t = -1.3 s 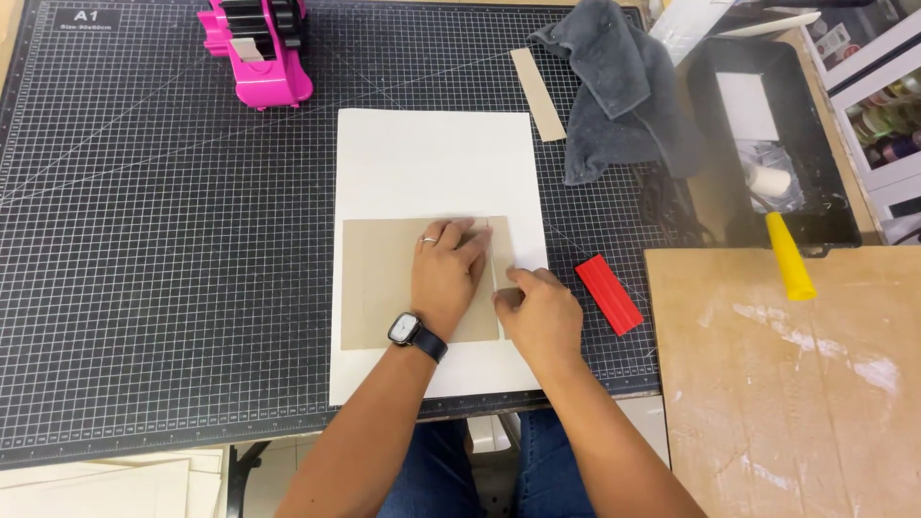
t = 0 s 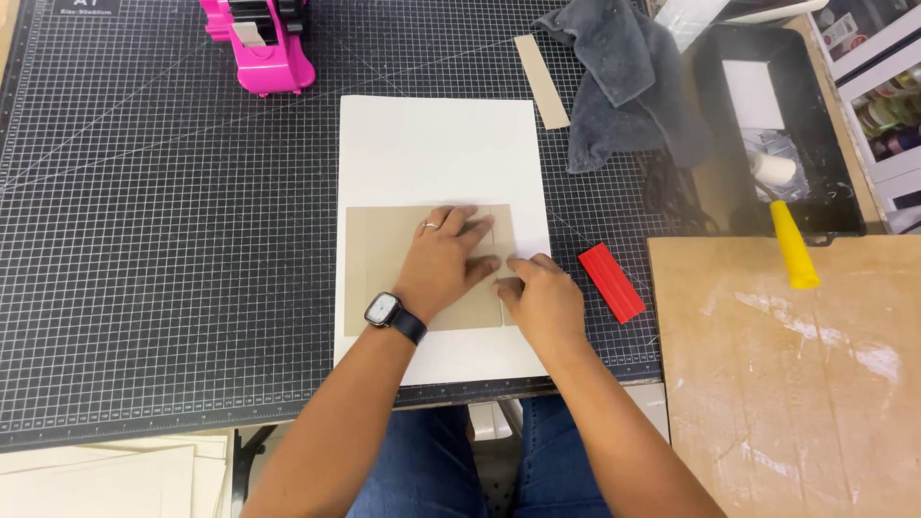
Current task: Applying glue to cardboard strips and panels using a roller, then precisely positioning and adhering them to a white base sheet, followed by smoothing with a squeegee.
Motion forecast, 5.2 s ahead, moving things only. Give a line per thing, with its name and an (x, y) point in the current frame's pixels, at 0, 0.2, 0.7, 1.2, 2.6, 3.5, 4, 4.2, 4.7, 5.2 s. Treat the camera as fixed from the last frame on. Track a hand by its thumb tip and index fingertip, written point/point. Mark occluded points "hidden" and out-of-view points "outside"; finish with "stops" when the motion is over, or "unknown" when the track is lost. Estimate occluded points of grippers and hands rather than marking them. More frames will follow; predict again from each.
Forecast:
red plastic squeegee: (612, 282) (612, 282) (612, 282) (612, 282) (612, 282) (612, 282) (601, 268) (607, 272) (589, 409) (576, 452)
left hand: (491, 266)/(490, 225) (494, 275)/(490, 224) (495, 310)/(493, 237) (496, 319)/(493, 233) (501, 319)/(500, 235) (499, 322)/(503, 250) (531, 412)/(529, 325) (527, 405)/(523, 327) (514, 382)/(511, 320) (517, 391)/(510, 323)
right hand: (499, 288)/(510, 265) (502, 291)/(509, 264) (504, 295)/(506, 265) (506, 294)/(509, 264) (529, 266)/(515, 244) (506, 235)/(495, 217) (579, 263)/(602, 238) (584, 276)/(610, 256) (570, 370)/(581, 345) (551, 394)/(572, 353)

